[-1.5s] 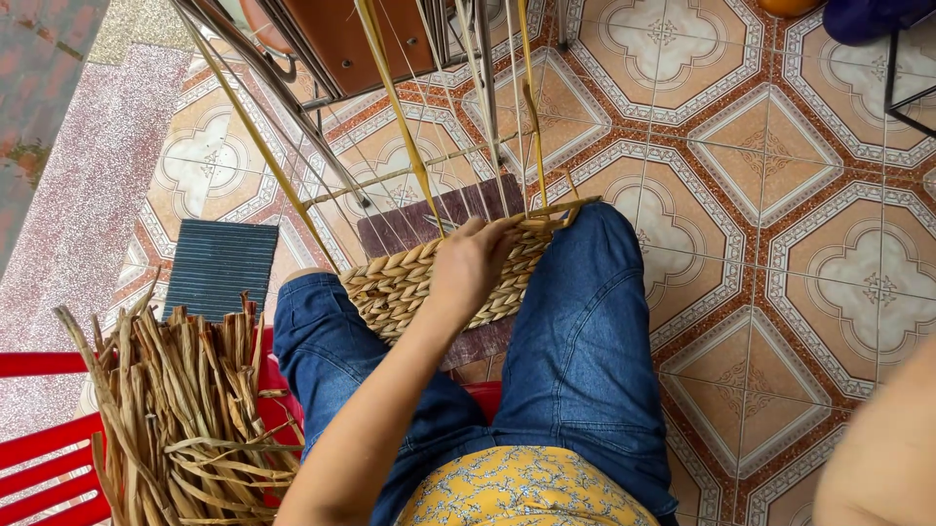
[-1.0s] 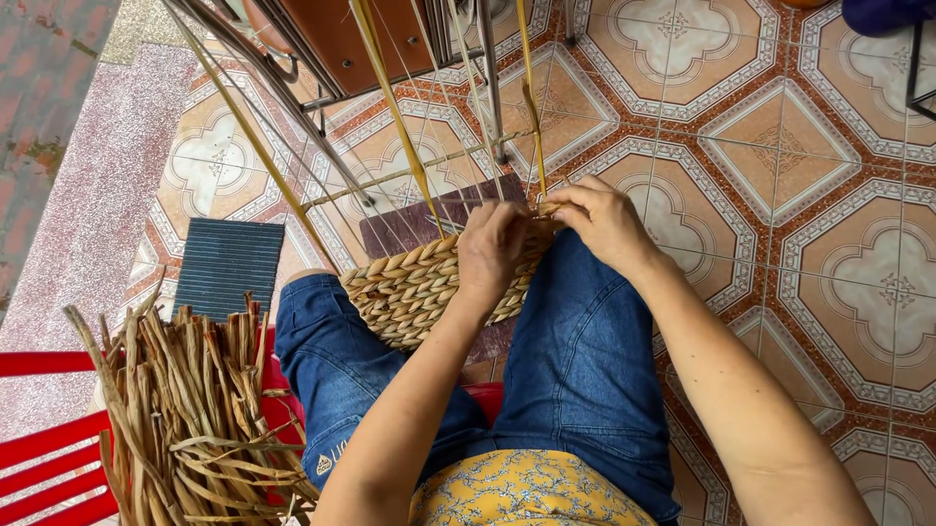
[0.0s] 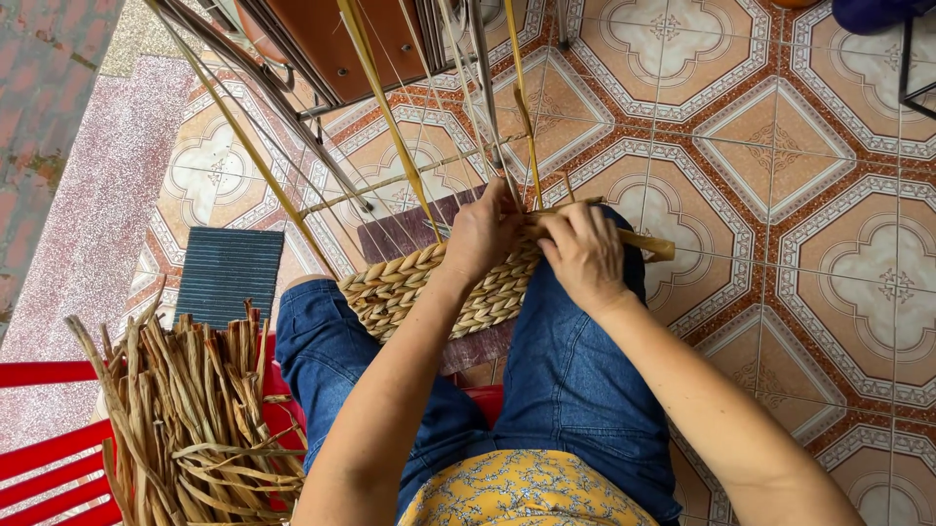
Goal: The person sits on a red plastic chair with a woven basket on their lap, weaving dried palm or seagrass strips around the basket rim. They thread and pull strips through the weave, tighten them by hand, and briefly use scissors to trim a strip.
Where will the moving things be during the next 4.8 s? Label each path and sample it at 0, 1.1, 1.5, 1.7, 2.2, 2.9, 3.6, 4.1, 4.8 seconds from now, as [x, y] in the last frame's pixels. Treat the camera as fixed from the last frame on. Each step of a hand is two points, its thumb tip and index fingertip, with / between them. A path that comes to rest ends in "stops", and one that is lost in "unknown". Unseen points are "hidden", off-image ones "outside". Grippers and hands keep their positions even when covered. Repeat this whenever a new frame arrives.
metal scissors: [437, 226] [437, 226] [437, 226] [437, 226] [437, 226] [437, 226] [437, 226] [508, 259] [642, 321]
short dried seagrass strip: [573, 206] [523, 117] [484, 147] [563, 142] [677, 160] [656, 263] [665, 238] [660, 230] [618, 195]
long dried seagrass strip: [643, 243] [640, 239] [575, 227] [578, 229] [606, 239] [662, 251] [639, 249] [625, 256] [633, 256]
left hand: [516, 215]/[507, 196] [543, 233]/[525, 223] [533, 220]/[524, 212] [535, 211]/[529, 212] [548, 225]/[543, 191] [532, 229]/[535, 216] [540, 224]/[541, 212] [540, 221]/[533, 213] [541, 251]/[541, 232]
right hand: [540, 241]/[547, 223] [524, 196]/[534, 190] [533, 184]/[519, 172] [574, 188]/[569, 172] [634, 173]/[637, 167] [499, 226]/[490, 225] [517, 233]/[512, 238] [543, 220]/[532, 175] [660, 351]/[646, 314]

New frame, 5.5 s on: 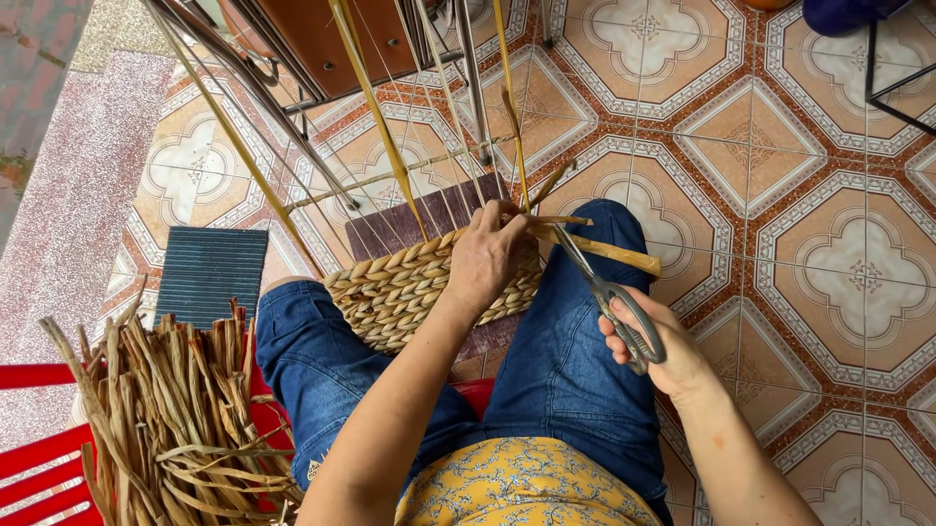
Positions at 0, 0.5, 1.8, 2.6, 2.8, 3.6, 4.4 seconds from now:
metal scissors: [603, 292] [594, 287] [461, 199] [488, 196] [488, 196] [488, 196] hidden
short dried seagrass strip: [553, 181] [553, 183] hidden [541, 203] [516, 204] [429, 205] [413, 187]
long dried seagrass strip: [614, 253] [616, 251] [566, 243] [601, 245] [612, 251] [641, 217] [492, 174]
left hand: [520, 240]/[528, 217] [512, 245]/[528, 224] [516, 250]/[522, 225] [516, 226]/[522, 209] [542, 219]/[538, 193] [524, 193]/[526, 198] [527, 204]/[493, 178]
right hand: [619, 301]/[598, 293] [609, 298]/[590, 285] [499, 208]/[473, 183] [557, 208]/[556, 200] [567, 235]/[572, 234] [540, 205]/[535, 199] [531, 218]/[521, 184]

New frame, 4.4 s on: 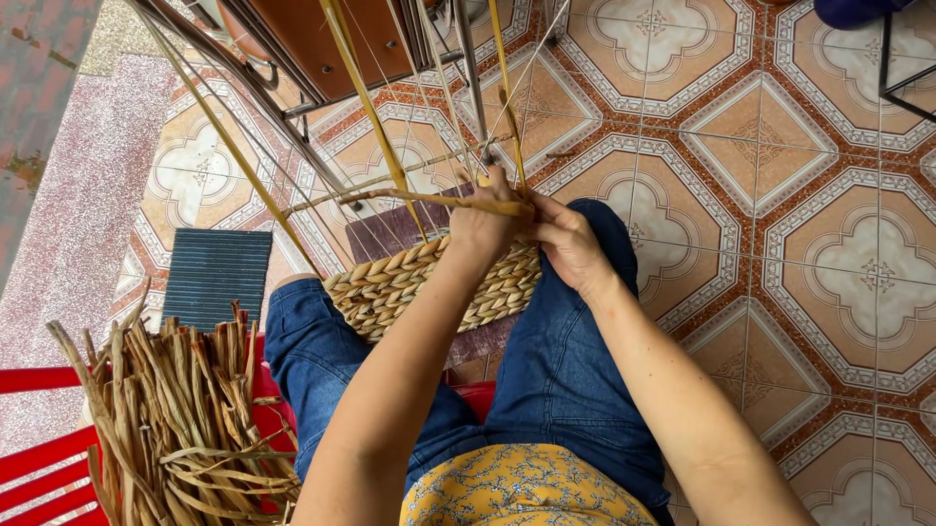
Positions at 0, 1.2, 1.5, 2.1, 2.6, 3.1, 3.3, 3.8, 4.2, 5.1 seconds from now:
short dried seagrass strip: [409, 196] [446, 256] [445, 224] [438, 200] [519, 157] [480, 199] [462, 206] [421, 222] [486, 233] [483, 229]
long dried seagrass strip: [490, 183] [441, 402] [445, 406] [453, 439] [415, 426] [331, 241] [384, 206] [362, 301] [340, 121] [348, 280]
left hand: [526, 212]/[491, 185] [430, 413]/[426, 429] [489, 266]/[498, 251] [528, 247]/[531, 221] [529, 287]/[493, 203] [426, 199]/[463, 211] [470, 200]/[483, 187] [481, 220]/[457, 167] [440, 251]/[429, 237] [488, 284]/[455, 243]
right hand: [530, 227]/[519, 192] [536, 223]/[520, 199] [514, 206]/[514, 198] [510, 201]/[515, 207] [513, 193]/[516, 183] [495, 213]/[488, 205] [500, 207]/[498, 194] [494, 206]/[484, 205] [493, 205]/[496, 200] [491, 197]/[488, 193]

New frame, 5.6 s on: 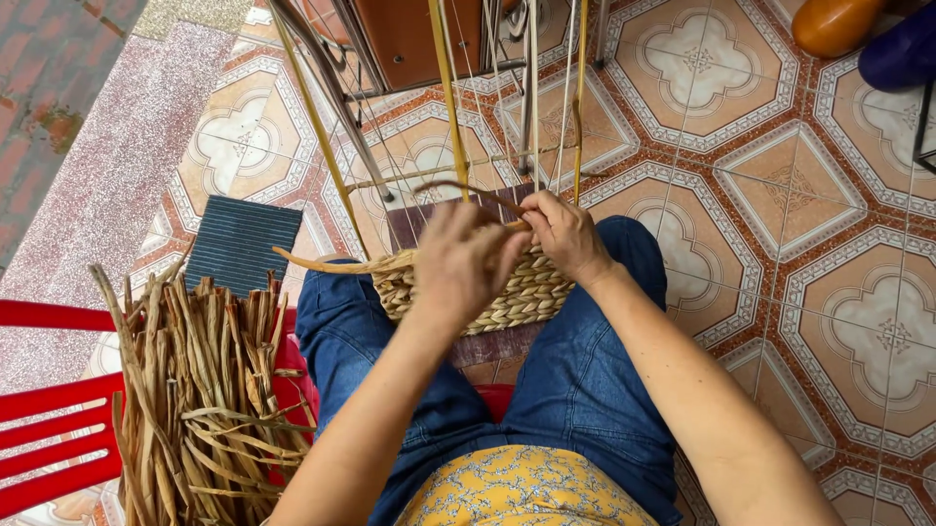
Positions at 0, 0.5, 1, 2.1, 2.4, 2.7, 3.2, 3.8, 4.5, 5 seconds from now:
short dried seagrass strip: [468, 188] [537, 230] [505, 241] hidden hidden [485, 241] [492, 213] [502, 179] [482, 251] hidden
long dried seagrass strip: [380, 263] [364, 289] [345, 277] [422, 187] [293, 240] [356, 312] [341, 315] [338, 322] [339, 321] [331, 302]
left hand: [526, 234]/[503, 226] [535, 250]/[529, 244] [496, 251]/[482, 230] [479, 192]/[492, 202] [504, 235]/[481, 174] [452, 247]/[443, 241] [465, 245]/[462, 234] [483, 230]/[475, 214] [441, 247]/[429, 242] [456, 246]/[446, 240]
right hand: [524, 215]/[525, 209] [529, 219]/[518, 211] [515, 215]/[516, 209] [511, 210]/[508, 207] [489, 223]/[491, 225] [496, 220]/[497, 212] [510, 214]/[506, 207] [498, 219]/[494, 213] [490, 217]/[491, 214] [471, 245]/[469, 234]

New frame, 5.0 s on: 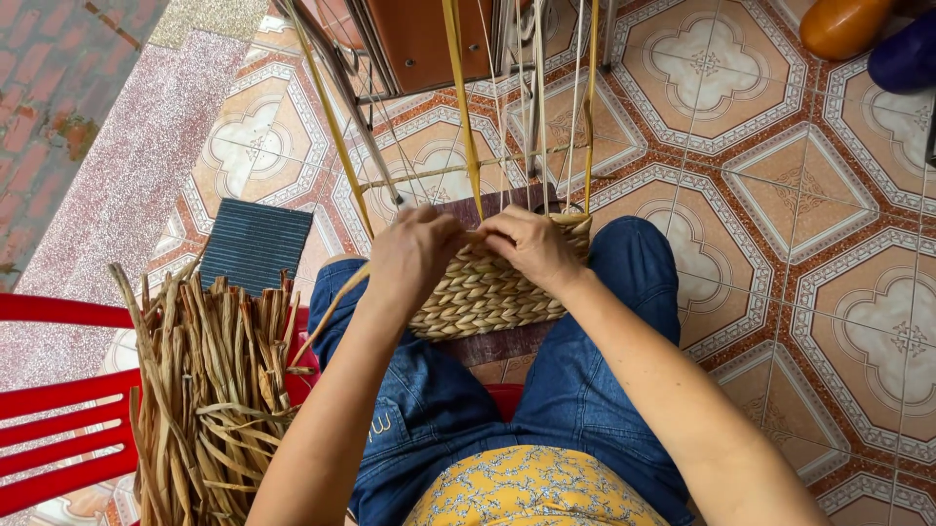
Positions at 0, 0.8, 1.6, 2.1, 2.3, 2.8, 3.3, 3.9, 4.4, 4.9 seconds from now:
short dried seagrass strip: hidden hidden [488, 265] [489, 267] [493, 264] [477, 231] [474, 202] [459, 237] [436, 235] [436, 235]
long dried seagrass strip: [344, 292] [405, 177] [506, 184] [383, 223] [372, 288] [352, 284] [347, 299] [345, 286] [396, 290] [396, 290]
left hand: [469, 239]/[459, 234] [472, 201]/[459, 164] [454, 224]/[458, 221] [377, 258]/[385, 251] [397, 299]/[416, 291] [471, 250]/[462, 246] [469, 235]/[463, 209] [444, 238]/[429, 241] [301, 271]/[284, 275] [284, 271]/[282, 272]
right hand: [483, 240]/[480, 228] [490, 208]/[490, 210] [500, 208]/[494, 203] [505, 212]/[496, 203] [503, 210]/[496, 199] [485, 239]/[474, 214] [482, 222]/[480, 213] [477, 219]/[480, 214] [531, 246]/[523, 239] [536, 254]/[528, 247]

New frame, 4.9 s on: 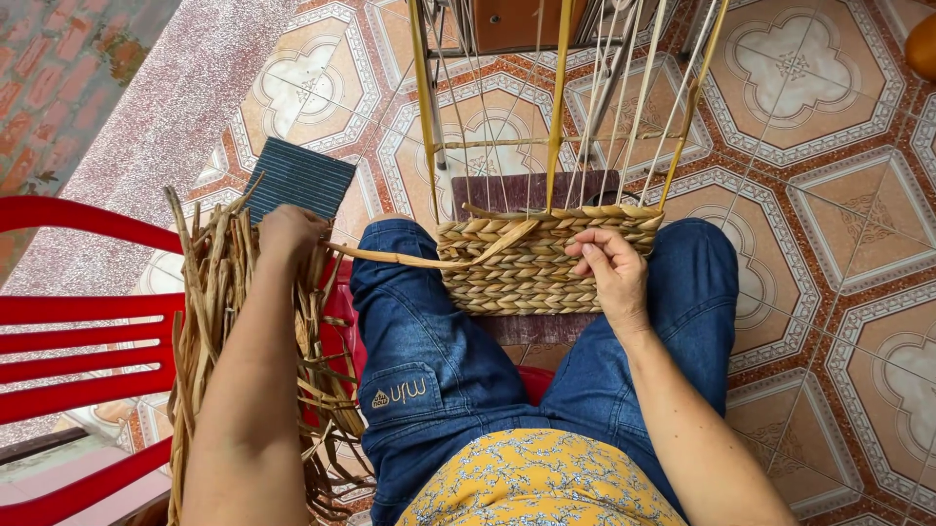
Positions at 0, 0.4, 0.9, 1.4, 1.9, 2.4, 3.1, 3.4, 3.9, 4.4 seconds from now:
long dried seagrass strip: [431, 263] [431, 263] [420, 265] [423, 268] [380, 271] [384, 272] [395, 260] [363, 233] [442, 150] [385, 219]
thin dried seagrass strip: hidden hidden [306, 151] [465, 107] [369, 241] [374, 242] [376, 236] [329, 227] [365, 246] [363, 262]
left hand: [324, 224]/[322, 225] [335, 224]/[324, 226] outside [468, 120]/[484, 124] [510, 195]/[516, 190] [526, 215]/[520, 203] [506, 253]/[524, 203] [487, 219]/[483, 207] [498, 174]/[507, 183] [465, 217]/[462, 207]
right hand: [586, 246]/[579, 238] [584, 245]/[575, 237] [548, 236]/[539, 218] [549, 226]/[537, 214] [528, 200]/[532, 184] [545, 232]/[552, 229] [541, 184]/[548, 182] [511, 219]/[512, 204] [528, 200]/[520, 194] [511, 204]/[509, 198]

